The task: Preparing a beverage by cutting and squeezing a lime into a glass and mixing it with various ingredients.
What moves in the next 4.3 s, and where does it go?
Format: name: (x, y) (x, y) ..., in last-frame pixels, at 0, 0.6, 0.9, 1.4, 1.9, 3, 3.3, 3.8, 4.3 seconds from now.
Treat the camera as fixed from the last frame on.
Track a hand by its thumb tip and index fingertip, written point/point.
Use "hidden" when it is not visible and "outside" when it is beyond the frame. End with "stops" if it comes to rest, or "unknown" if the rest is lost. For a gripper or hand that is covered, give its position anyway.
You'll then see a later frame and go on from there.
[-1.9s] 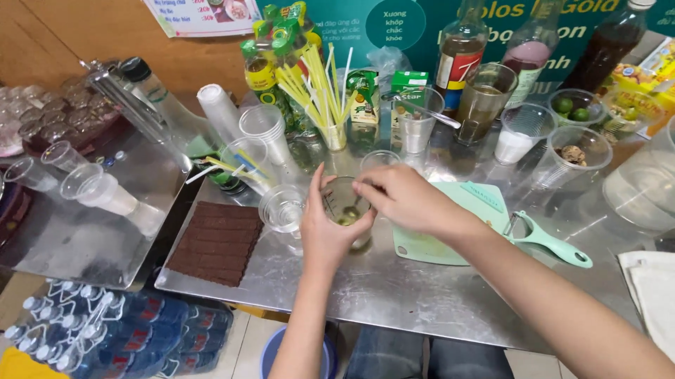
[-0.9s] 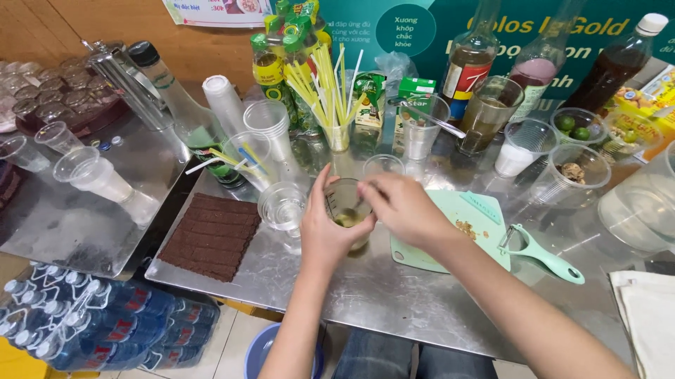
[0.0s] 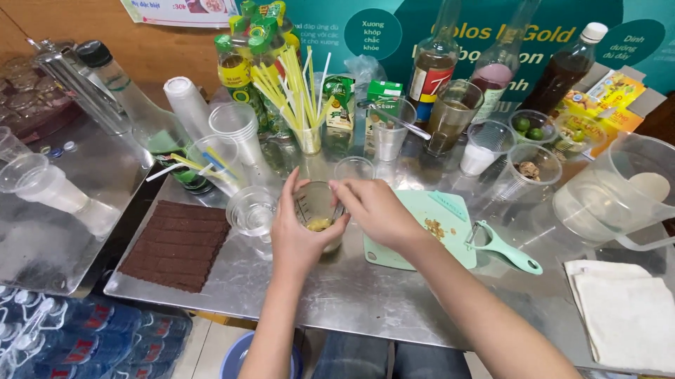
drinking glass with lime mixture: (319, 211) (316, 209) (319, 210) (321, 212) (329, 216) (349, 231) (350, 235) stops
long metal bar spoon: hidden hidden hidden hidden (339, 212) (357, 227) (364, 229) (378, 258) (383, 269)
left hand: (347, 217)/(295, 168) (344, 219)/(294, 168) (348, 220)/(296, 166) (352, 227)/(305, 169) (355, 234)/(314, 171) (377, 252)/(338, 190) (376, 253)/(339, 196) (383, 261)/(344, 197) (378, 257)/(341, 197)
right hand: (338, 182)/(334, 207) (333, 182)/(328, 198) (338, 180)/(336, 203) (330, 187)/(331, 212) (343, 194)/(335, 205) (365, 211)/(360, 231) (380, 236)/(366, 234) (399, 270)/(377, 260) (407, 265)/(394, 267)

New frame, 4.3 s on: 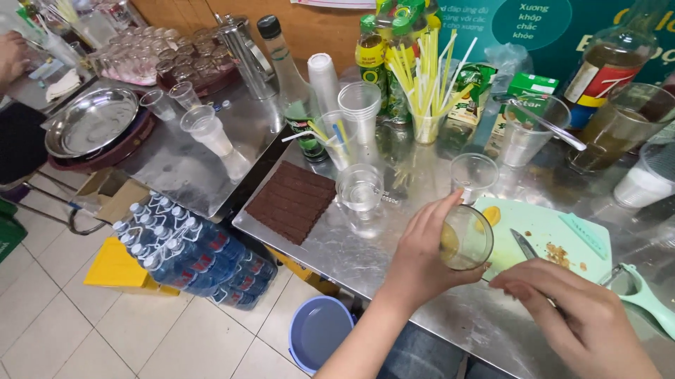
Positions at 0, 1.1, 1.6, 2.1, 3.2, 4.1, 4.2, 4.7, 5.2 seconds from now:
drinking glass with lime mixture: (463, 238) (452, 237) (450, 235) (446, 235) (439, 232) (433, 226) (434, 227) (435, 230) (442, 240)
long metal bar spoon: (487, 280) (471, 250) (488, 273) (517, 275) (520, 248) (589, 271) (582, 270) (648, 240) (539, 270)
left hand: (486, 266)/(460, 194) (485, 266)/(463, 192) (493, 268)/(458, 191) (486, 264)/(455, 191) (485, 257)/(445, 182) (479, 251)/(434, 176) (480, 251)/(435, 176) (480, 253)/(432, 179) (485, 266)/(443, 189)
right hand: (520, 286)/(501, 282) (488, 254)/(471, 250) (511, 280)/(492, 271) (539, 303)/(515, 284) (616, 254)/(578, 261) outside outside/(670, 307) outside (630, 294)/(574, 290)

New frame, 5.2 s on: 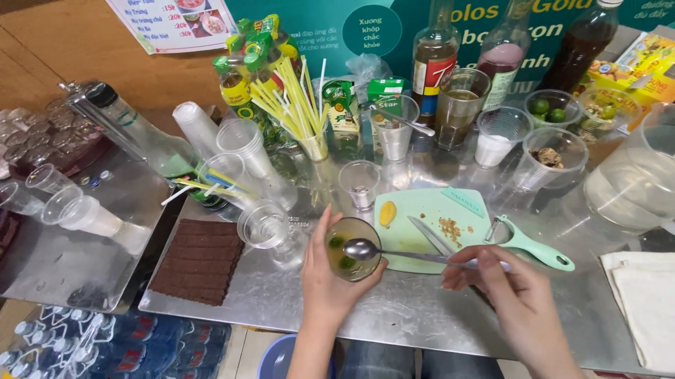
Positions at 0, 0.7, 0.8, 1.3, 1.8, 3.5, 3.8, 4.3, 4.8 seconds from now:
drinking glass with lime mixture: (352, 249) (348, 242) (348, 242) (348, 240) (342, 239) (330, 229) (330, 229) (311, 272) (333, 260)
long metal bar spoon: (422, 256) (404, 272) (401, 275) (413, 268) (523, 69) hidden hidden (442, 15) (442, 15)
left hand: (385, 265)/(325, 209) (380, 259)/(319, 202) (380, 259)/(319, 201) (381, 257)/(317, 199) (376, 252)/(311, 197) (245, 344)/(224, 322) (227, 330)/(214, 312) (235, 265)/(236, 239) (259, 258)/(254, 217)
right hand: (485, 253)/(452, 263) (444, 325)/(422, 304) (440, 331)/(421, 308) (490, 294)/(453, 286) (584, 35)/(555, 59) (558, 317)/(551, 291) (523, 331)/(513, 299) (313, 291)/(338, 229) (303, 278)/(344, 221)

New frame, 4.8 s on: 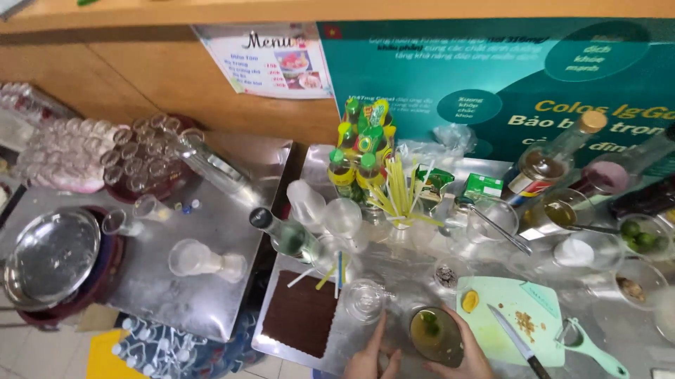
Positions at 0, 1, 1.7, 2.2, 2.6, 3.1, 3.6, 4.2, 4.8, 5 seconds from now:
drinking glass with lime mixture: (435, 335) (450, 322) (448, 316) (452, 321) stops
clear disposable plastic cup: (304, 199) (304, 199) (304, 199) (304, 199) (304, 199) (304, 199) (312, 194) (298, 172) (268, 153) (254, 141)
left hand: (399, 352)/(383, 308) (410, 367)/(412, 356) (391, 362)/(391, 349) (389, 359)/(389, 345) (375, 348)/(381, 335) (265, 185)/(258, 169) (311, 207)/(310, 178) (305, 178)/(301, 157) (242, 150)/(243, 148) (221, 140)/(239, 142)
right hand: (423, 360)/(446, 305) (428, 341)/(462, 298) (426, 330)/(468, 298) (428, 336)/(471, 304) stops

